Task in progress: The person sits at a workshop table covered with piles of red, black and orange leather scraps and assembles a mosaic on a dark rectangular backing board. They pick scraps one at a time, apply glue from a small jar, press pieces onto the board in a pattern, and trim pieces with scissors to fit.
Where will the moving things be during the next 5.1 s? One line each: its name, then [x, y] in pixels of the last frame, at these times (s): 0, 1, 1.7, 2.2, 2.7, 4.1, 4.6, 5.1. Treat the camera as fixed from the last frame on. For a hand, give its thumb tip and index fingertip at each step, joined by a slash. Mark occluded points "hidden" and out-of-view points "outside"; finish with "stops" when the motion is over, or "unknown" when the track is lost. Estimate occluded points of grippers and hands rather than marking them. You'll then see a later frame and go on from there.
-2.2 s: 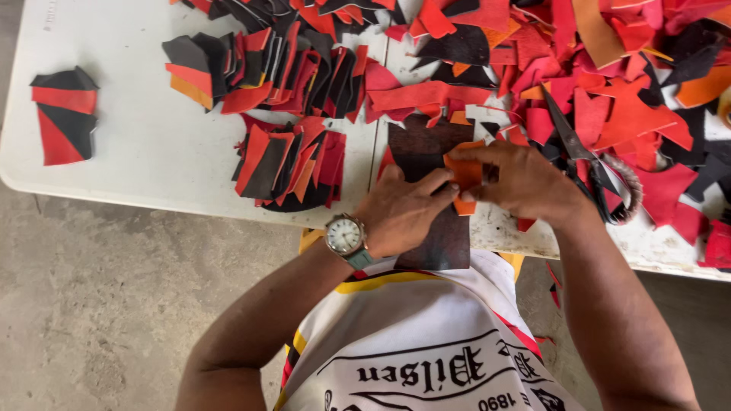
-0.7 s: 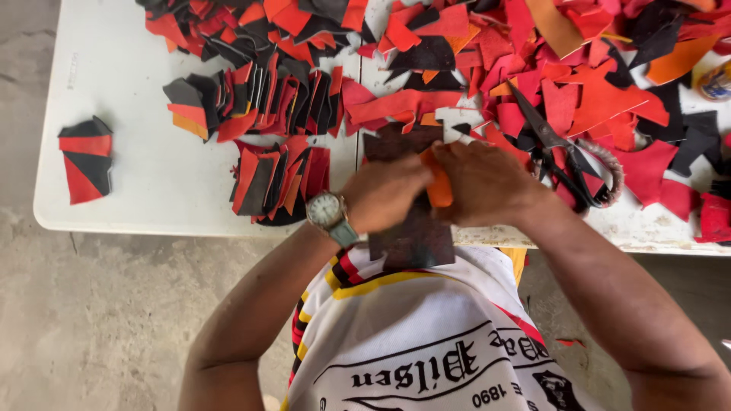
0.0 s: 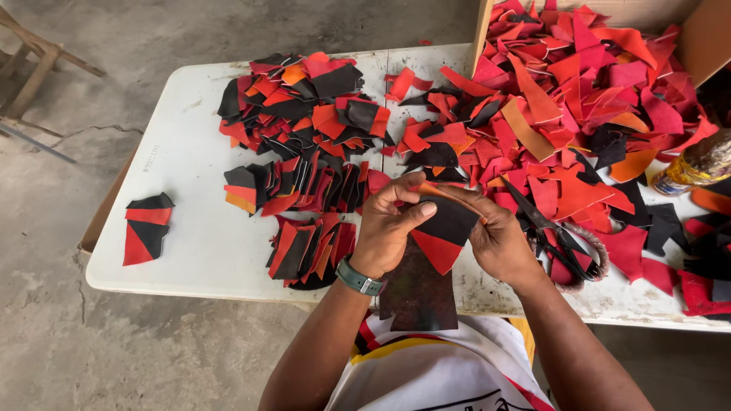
red, black and orange leather patchwork: [443, 226] [385, 243] [291, 249] [281, 244] stops
black leather piece with red stripe: [367, 116] [367, 116] [367, 116] [367, 116] [377, 120] [425, 264] stops
left hand: [428, 210]/[418, 203] [381, 222]/[381, 208] [311, 231]/[315, 224] [302, 222]/[300, 197] [380, 111]/[359, 107] [420, 246]/[418, 234] [416, 246]/[414, 234] [413, 247]/[411, 235]
right hand: [473, 225]/[445, 192] [411, 234]/[408, 217] [303, 309]/[296, 277] [384, 341]/[370, 317] outside [460, 342]/[453, 311] stops

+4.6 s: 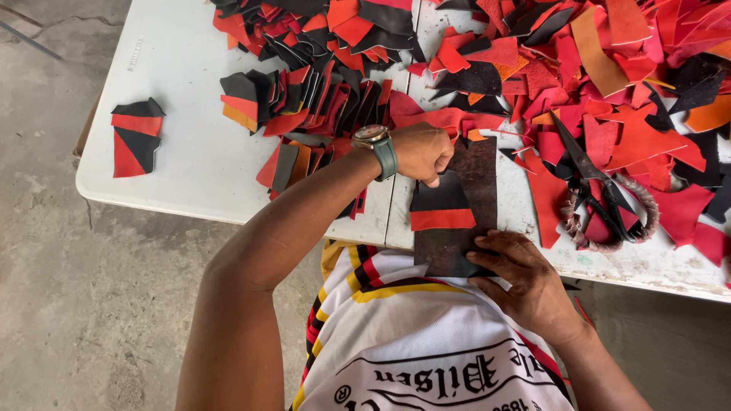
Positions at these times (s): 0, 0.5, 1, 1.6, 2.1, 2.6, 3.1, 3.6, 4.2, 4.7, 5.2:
scissors with wrapped handles: [595, 183] [595, 183] [595, 183] [595, 183] [595, 183] [591, 185] [660, 184] [669, 181] stops
long tapered red leather scrap: [545, 196] [545, 196] [545, 196] [545, 196] [545, 196] [545, 196] [545, 196] [545, 196] [545, 196] [547, 202] [572, 170]
left hand: [432, 185]/[431, 171] [429, 185]/[428, 172] [430, 158]/[424, 141] [430, 234]/[406, 177] [427, 243]/[406, 181] [419, 240]/[402, 183] [415, 237]/[400, 188] [414, 237]/[402, 193] [410, 238]/[425, 219] [412, 237]/[423, 220] [414, 242]/[438, 217]
right hand: [470, 283]/[471, 255] [467, 284]/[470, 255] [470, 285]/[471, 255] [473, 282]/[473, 252] [473, 282]/[475, 257] [592, 228]/[616, 198] [643, 217]/[668, 195] [559, 203]/[589, 175] [534, 204]/[565, 169] [528, 215]/[560, 184] [570, 186]/[579, 182]

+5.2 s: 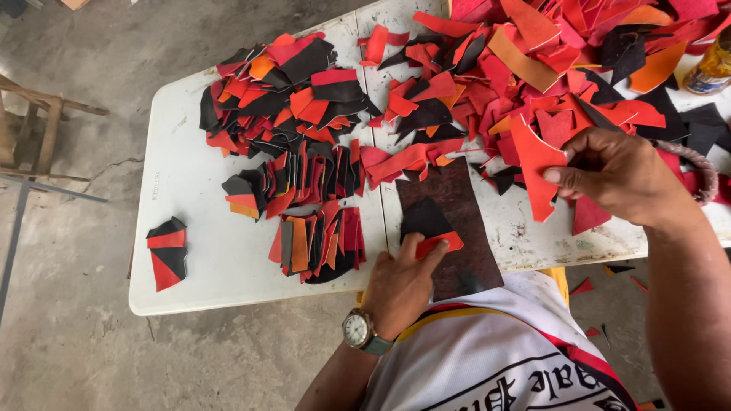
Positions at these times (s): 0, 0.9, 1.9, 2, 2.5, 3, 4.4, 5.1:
long tapered red leather scrap: [537, 166] [449, 206] [452, 207] [453, 209] [446, 210] stops
small glass glue jar: [708, 72] [708, 72] [708, 72] [708, 72] [708, 72] [708, 72] [581, 272] [539, 185]
glue-crusted jar cap: outside outside outside outside outside hidden outside [716, 76]
left hand: [427, 273]/[441, 243] [437, 274]/[450, 245] [442, 270]/[463, 239] [450, 269]/[471, 237] [451, 269]/[469, 237] [430, 253]/[439, 222] [578, 320]/[589, 279] [522, 207]/[521, 131]
right hand: [553, 176]/[561, 170] [473, 204]/[480, 191] [454, 188]/[459, 164] [450, 198]/[449, 171] [439, 197]/[443, 181] [664, 129]/[676, 119] [725, 206]/outside [591, 232]/[587, 171]

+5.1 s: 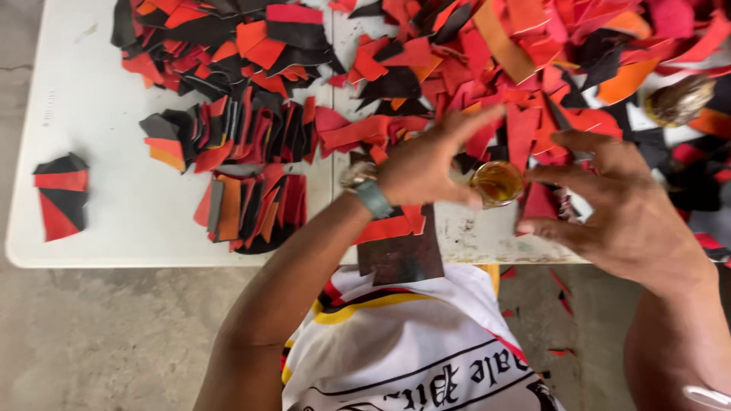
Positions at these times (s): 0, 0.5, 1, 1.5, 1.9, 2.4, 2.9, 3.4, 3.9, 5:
black leather piece with red stripe: [388, 223] [381, 212] [358, 206] [377, 232] [386, 248] [378, 230] [379, 243] [380, 227] [375, 215] [371, 212]
small glass glue jar: [496, 185] [481, 196] stops
left hand: [473, 200]/[488, 122] [387, 213]/[367, 181] [360, 193]/[355, 184] [396, 196]/[406, 179] [406, 205]/[420, 190] [392, 181]/[400, 162] [391, 197]/[401, 180] [393, 183]/[400, 169] [378, 174]/[385, 157] [376, 168]/[380, 147]
right hand: [532, 236]/[541, 176] [495, 233]/[501, 181] [520, 217]/[527, 172] [615, 273]/[566, 201] [481, 260]/[442, 202] [459, 291]/[421, 251] [453, 256]/[433, 202] [438, 282]/[410, 252] [438, 295]/[412, 266] [428, 310]/[404, 276]

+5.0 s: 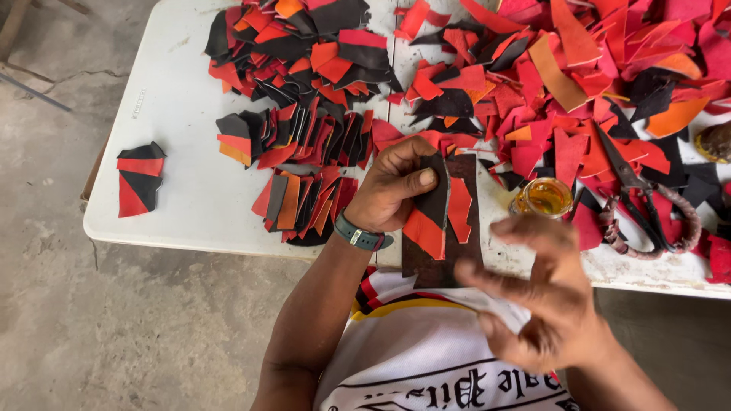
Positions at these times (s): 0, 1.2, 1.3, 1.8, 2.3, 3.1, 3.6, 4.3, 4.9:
black leather piece with red stripe: [426, 211] [424, 214] [423, 208] [424, 255] stops
long tapered red leather scrap: [458, 207] [458, 207] [458, 207] [458, 212] [465, 185] [462, 180] [493, 221] [489, 223] [465, 211]
left hand: [429, 175]/[435, 156] [429, 179]/[435, 170] [424, 178]/[430, 170] [447, 210]/[464, 191] [458, 182]/[450, 176] [454, 170]/[464, 146] [476, 196]/[492, 167] [477, 197]/[494, 165] [460, 189]/[468, 166]
right hand: [475, 310]/[459, 269] [474, 258]/[450, 224] [470, 272]/[445, 246] [541, 244]/[537, 195] [535, 246]/[539, 206] [584, 269]/[578, 231] [542, 258]/[535, 190] [528, 249]/[524, 196] [562, 242]/[562, 195]

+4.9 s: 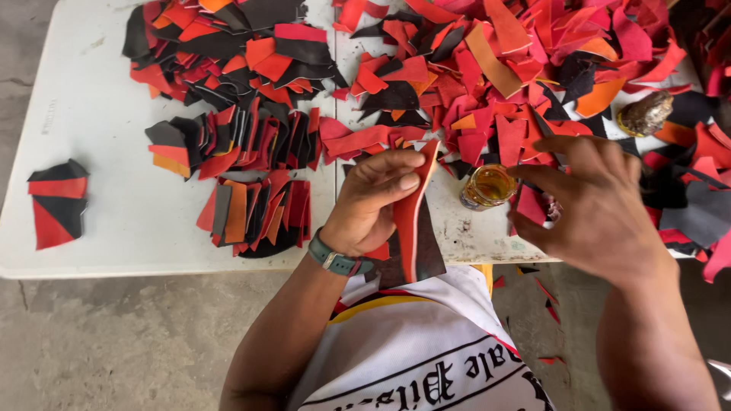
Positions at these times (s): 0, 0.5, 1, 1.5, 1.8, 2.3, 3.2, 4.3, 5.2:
long tapered red leather scrap: [411, 208] [400, 210] [408, 200] [428, 213] [428, 209] [426, 206] [421, 182] [421, 186] [413, 170]
left hand: [412, 182]/[418, 158] [400, 203]/[402, 173] [407, 189]/[416, 160] [425, 199]/[442, 166] [424, 193]/[440, 158] [421, 194]/[434, 160] [414, 202]/[420, 164] [408, 198]/[419, 153] [406, 193]/[411, 135]
right hand: [513, 224]/[508, 179] [509, 227]/[500, 186] [518, 258]/[506, 219] [493, 236]/[477, 164] [477, 263]/[454, 207] [467, 241]/[454, 192] [460, 260]/[443, 201] [458, 266]/[445, 239] [443, 297]/[416, 275]

